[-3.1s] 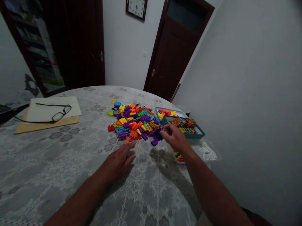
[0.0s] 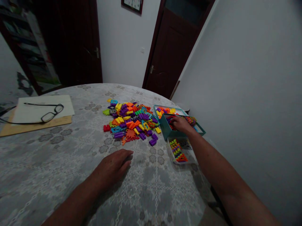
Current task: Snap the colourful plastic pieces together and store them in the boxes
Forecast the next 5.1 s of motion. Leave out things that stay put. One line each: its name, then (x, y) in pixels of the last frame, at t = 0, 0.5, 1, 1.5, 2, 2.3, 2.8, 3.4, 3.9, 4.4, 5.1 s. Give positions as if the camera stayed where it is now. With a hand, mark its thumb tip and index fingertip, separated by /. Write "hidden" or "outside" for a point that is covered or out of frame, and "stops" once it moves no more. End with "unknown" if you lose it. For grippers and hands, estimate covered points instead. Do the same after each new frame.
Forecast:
orange square tile: (131, 134) (131, 134) (131, 134) (131, 134) (131, 134) (131, 134) (131, 134) (131, 134) (134, 139) (137, 144) (137, 144)
light blue square frame tile: hidden hidden hidden hidden hidden hidden (116, 131) (123, 140) (129, 148) (128, 144) (121, 144)
left hand: (129, 162)/(133, 156) (129, 162)/(133, 156) (128, 163)/(133, 156) (129, 163)/(134, 158) (129, 159)/(133, 158) (129, 160)/(132, 161) (118, 148)/(120, 138) (132, 137)/(124, 126) (130, 150)/(129, 145) (127, 142)/(125, 140) (115, 148)/(115, 144)
right hand: (175, 124)/(170, 124) (170, 122)/(169, 120) (169, 121)/(170, 124) (171, 121)/(171, 124) (178, 121)/(175, 122) (176, 120)/(173, 120) (134, 159)/(130, 154) (132, 160)/(130, 157) (134, 157)/(129, 157) (137, 154)/(132, 153) (146, 148)/(141, 147)

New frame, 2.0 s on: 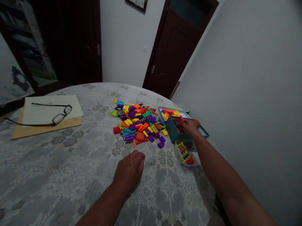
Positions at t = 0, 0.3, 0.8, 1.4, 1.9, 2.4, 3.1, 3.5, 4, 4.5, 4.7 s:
orange square tile: (140, 136) (140, 136) (140, 136) (139, 136) (143, 140) (147, 145) stops
light blue square frame tile: hidden hidden (128, 133) (135, 142) (141, 150) (141, 146) (135, 146) stops
left hand: (141, 160)/(144, 159) (141, 161)/(144, 162) (131, 150)/(133, 140) (140, 139)/(133, 128) (141, 151)/(139, 146) (139, 144)/(136, 142) (128, 150)/(127, 146) (136, 156)/(136, 150) (149, 163)/(154, 160) (147, 165)/(150, 157) (148, 165)/(149, 159)
right hand: (184, 124)/(181, 124) (183, 122)/(179, 122) (146, 161)/(141, 156) (143, 161)/(141, 158) (145, 158)/(141, 159) (148, 155)/(143, 155) (156, 150)/(151, 148) (159, 151)/(157, 145) (160, 152)/(157, 148) (152, 154)/(148, 159) (154, 151)/(151, 152)

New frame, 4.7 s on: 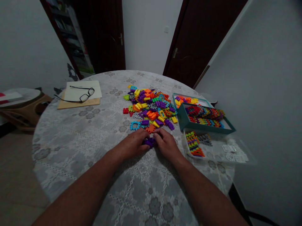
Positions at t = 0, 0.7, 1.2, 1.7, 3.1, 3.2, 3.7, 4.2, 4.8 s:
bunch of purple ridged pieces: (151, 142) (153, 141) (152, 143) (150, 143) (148, 141) (148, 141) (140, 146) (141, 146) (157, 144)
left hand: (148, 146)/(150, 141) (147, 147)/(152, 142) (150, 148)/(153, 141) (148, 147)/(152, 141) (145, 144)/(154, 131) (145, 142)/(154, 131) (124, 120)/(126, 118) (128, 122)/(130, 119) (133, 122)/(132, 119)
right hand: (156, 134)/(153, 135) (158, 139)/(156, 134) (156, 144)/(156, 142) (161, 133)/(158, 131) (148, 148)/(144, 136) (147, 146)/(145, 136) (151, 143)/(148, 136) (137, 154)/(137, 147) (154, 147)/(152, 142)

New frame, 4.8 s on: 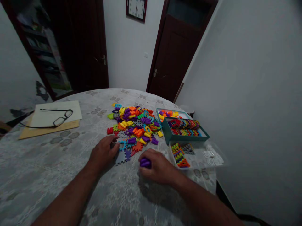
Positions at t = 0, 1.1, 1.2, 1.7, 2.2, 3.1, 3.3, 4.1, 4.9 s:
left hand: (119, 143)/(119, 139) (126, 147)/(125, 142) stops
right hand: (143, 167)/(140, 161) (174, 105)/(174, 105) (172, 108)/(171, 109) (155, 146)/(154, 144) (150, 143)/(147, 135) (151, 157)/(149, 154) (152, 149)/(152, 148) (143, 153)/(143, 147) (152, 171)/(145, 157)

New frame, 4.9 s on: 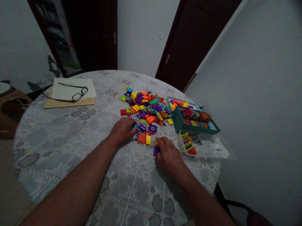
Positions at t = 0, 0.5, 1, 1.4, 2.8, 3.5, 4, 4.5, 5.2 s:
bunch of purple and yellow ridged pieces: (156, 148) (155, 149) (156, 141) (150, 141) (191, 101) hidden hidden hidden hidden
bunch of orange ridged pieces: (151, 119) (151, 119) (151, 119) (151, 119) (151, 119) (151, 119) (151, 119) (148, 120) (153, 133)
right hand: (161, 152)/(155, 140) (154, 153)/(151, 143) (155, 145)/(151, 136) (147, 144)/(147, 135) (186, 96)/(188, 98) (171, 115)/(168, 113) (159, 124)/(158, 120) (151, 123)/(146, 118) (156, 139)/(151, 133)

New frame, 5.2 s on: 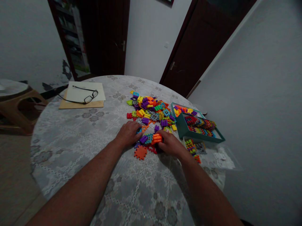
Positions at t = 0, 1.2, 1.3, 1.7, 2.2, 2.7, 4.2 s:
bunch of orange ridged pieces: (157, 138) (163, 143) (163, 143) (160, 141) (156, 140) (155, 138) (155, 134)
right hand: (160, 143)/(155, 138) (162, 147)/(161, 139) (163, 147)/(161, 139) (161, 145)/(157, 137) (156, 143)/(156, 136) (156, 141)/(156, 136) (156, 137)/(157, 132)

